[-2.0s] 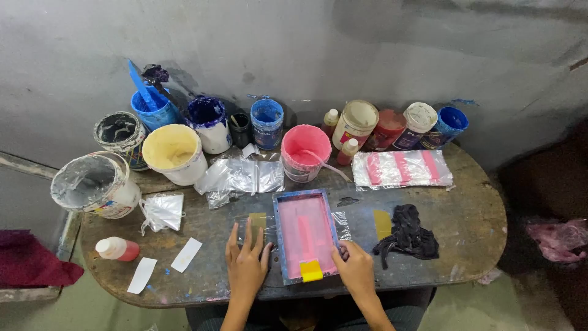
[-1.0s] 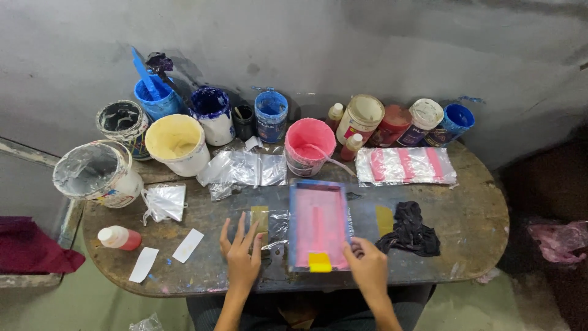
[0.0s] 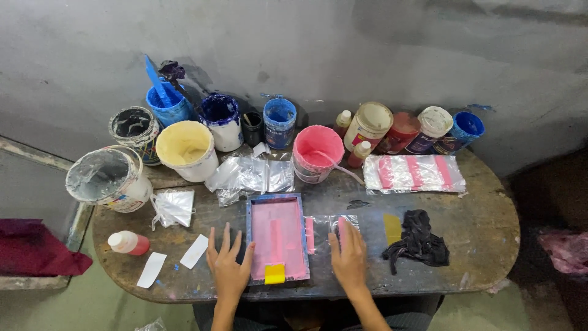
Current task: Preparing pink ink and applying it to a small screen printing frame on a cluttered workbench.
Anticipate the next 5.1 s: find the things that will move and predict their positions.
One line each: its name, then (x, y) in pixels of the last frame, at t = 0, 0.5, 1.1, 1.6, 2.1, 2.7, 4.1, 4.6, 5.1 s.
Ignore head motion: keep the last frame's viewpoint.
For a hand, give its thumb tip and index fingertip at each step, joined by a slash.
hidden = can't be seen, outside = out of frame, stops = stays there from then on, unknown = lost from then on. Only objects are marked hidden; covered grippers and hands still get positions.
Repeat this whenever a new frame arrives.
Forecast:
small blue screen printing frame with pink mesh: (277, 238) (280, 235) (291, 232) stops
pink-coated stirring stick: (340, 168) (340, 168) (340, 168) (340, 168) (340, 168) (338, 167) (341, 243) (371, 236) (343, 168)
left hand: (253, 246)/(241, 233) (254, 242)/(251, 235) (264, 236)/(263, 230) (262, 236)/(262, 232) (260, 235)/(254, 219) stops
right hand: (332, 237)/(341, 218) (337, 231)/(357, 208) (341, 227)/(359, 206) (341, 227)/(360, 206) (348, 230)/(360, 207) (339, 169)/(338, 161) (360, 248)/(348, 246) (381, 241)/(367, 240) (347, 181)/(349, 171)

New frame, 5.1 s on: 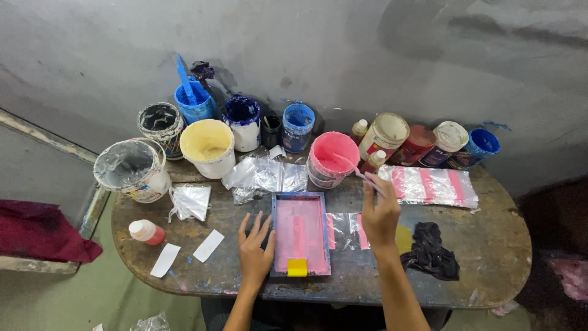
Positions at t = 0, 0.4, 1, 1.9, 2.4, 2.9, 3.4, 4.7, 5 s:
small yellow squeegee: (297, 267) (297, 267) (299, 237) (305, 222) (303, 220) (300, 221) (297, 222) (304, 217) (298, 221)
right hand: (366, 185)/(368, 175) (299, 277)/(300, 253) (300, 242)/(296, 238) (304, 226)/(304, 223) (302, 222)/(305, 224) (300, 224)/(301, 224) (299, 226)/(300, 226) (301, 219)/(306, 223) (295, 222)/(300, 226)

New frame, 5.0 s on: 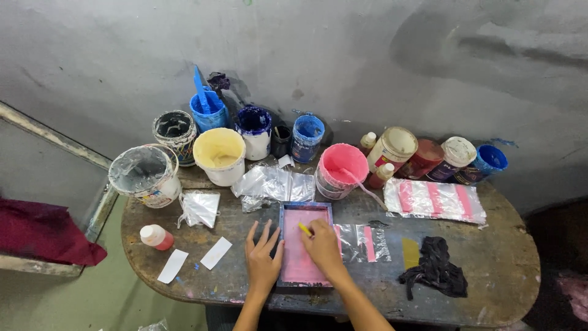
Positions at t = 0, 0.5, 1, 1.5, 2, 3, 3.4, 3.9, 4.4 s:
small yellow squeegee: (305, 230) (305, 232) (309, 244) (307, 234) (309, 233) (310, 248) (311, 258) (311, 265) (317, 250)
right hand: (302, 231)/(307, 236) (307, 237)/(307, 236) (318, 245)/(312, 243) (308, 237)/(305, 234) (312, 234)/(308, 232) (314, 254)/(313, 250) (312, 264)/(311, 259) (323, 271)/(312, 262) (319, 254)/(318, 252)

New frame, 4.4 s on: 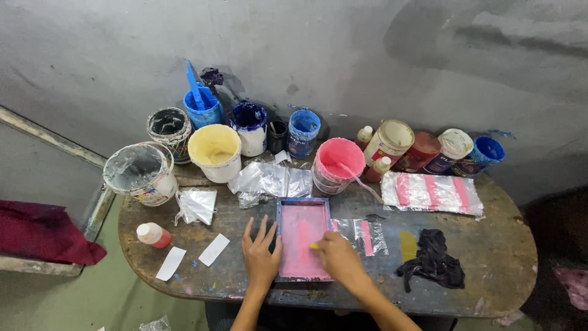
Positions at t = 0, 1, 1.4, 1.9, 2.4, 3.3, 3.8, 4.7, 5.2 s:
small yellow squeegee: (314, 246) (293, 250) (301, 240) (304, 244) (296, 210) (296, 247) (290, 212) (287, 226) (287, 267)
right hand: (316, 250)/(315, 248) (292, 256)/(298, 254) (311, 246)/(306, 243) (305, 247)/(305, 248) (296, 213)/(295, 212) (301, 250)/(300, 256) (294, 216)/(288, 211) (285, 238)/(284, 227) (295, 268)/(287, 263)

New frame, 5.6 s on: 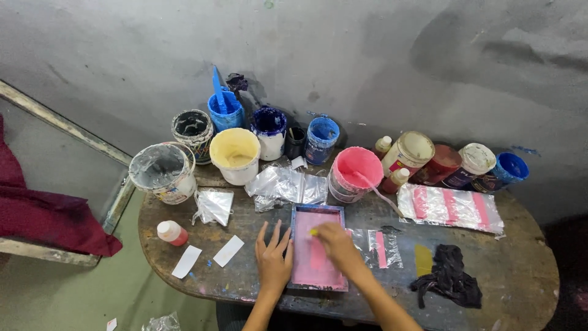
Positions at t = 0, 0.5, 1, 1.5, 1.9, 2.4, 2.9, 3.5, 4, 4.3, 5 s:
small yellow squeegee: (314, 232) (311, 229) (307, 275) (323, 213) (321, 250) (324, 254) (327, 215) (326, 243) (326, 278) (321, 277) (321, 230)
left hand: (290, 242)/(290, 229) (294, 242)/(289, 228) (294, 241)/(290, 229) (294, 242)/(290, 230) (294, 242)/(289, 229) (292, 243)/(290, 227) (323, 296)/(293, 246) stops
right hand: (315, 239)/(311, 234) (316, 235)/(310, 226) (312, 277)/(306, 273) (323, 217)/(321, 213) (326, 257)/(321, 247) (323, 259)/(318, 260) (329, 218)/(325, 214) (333, 248)/(325, 240) (331, 283)/(327, 274) (320, 282)/(317, 278) (313, 233)/(310, 235)

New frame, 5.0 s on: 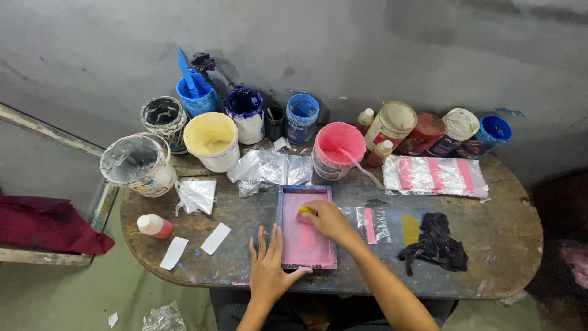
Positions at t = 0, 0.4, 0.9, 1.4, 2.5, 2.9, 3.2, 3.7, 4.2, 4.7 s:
small yellow squeegee: (307, 211) (301, 217) (304, 243) (297, 204) (299, 205) (303, 210) (305, 207) (303, 204) (300, 244) (292, 205)
right hand: (299, 215)/(297, 217) (307, 223)/(299, 218) (310, 248)/(300, 248) (303, 212)/(297, 202) (315, 213)/(300, 205) (313, 218)/(302, 209) (311, 213)/(305, 204) (311, 213)/(303, 202) (319, 255)/(299, 247) (298, 211)/(290, 202)

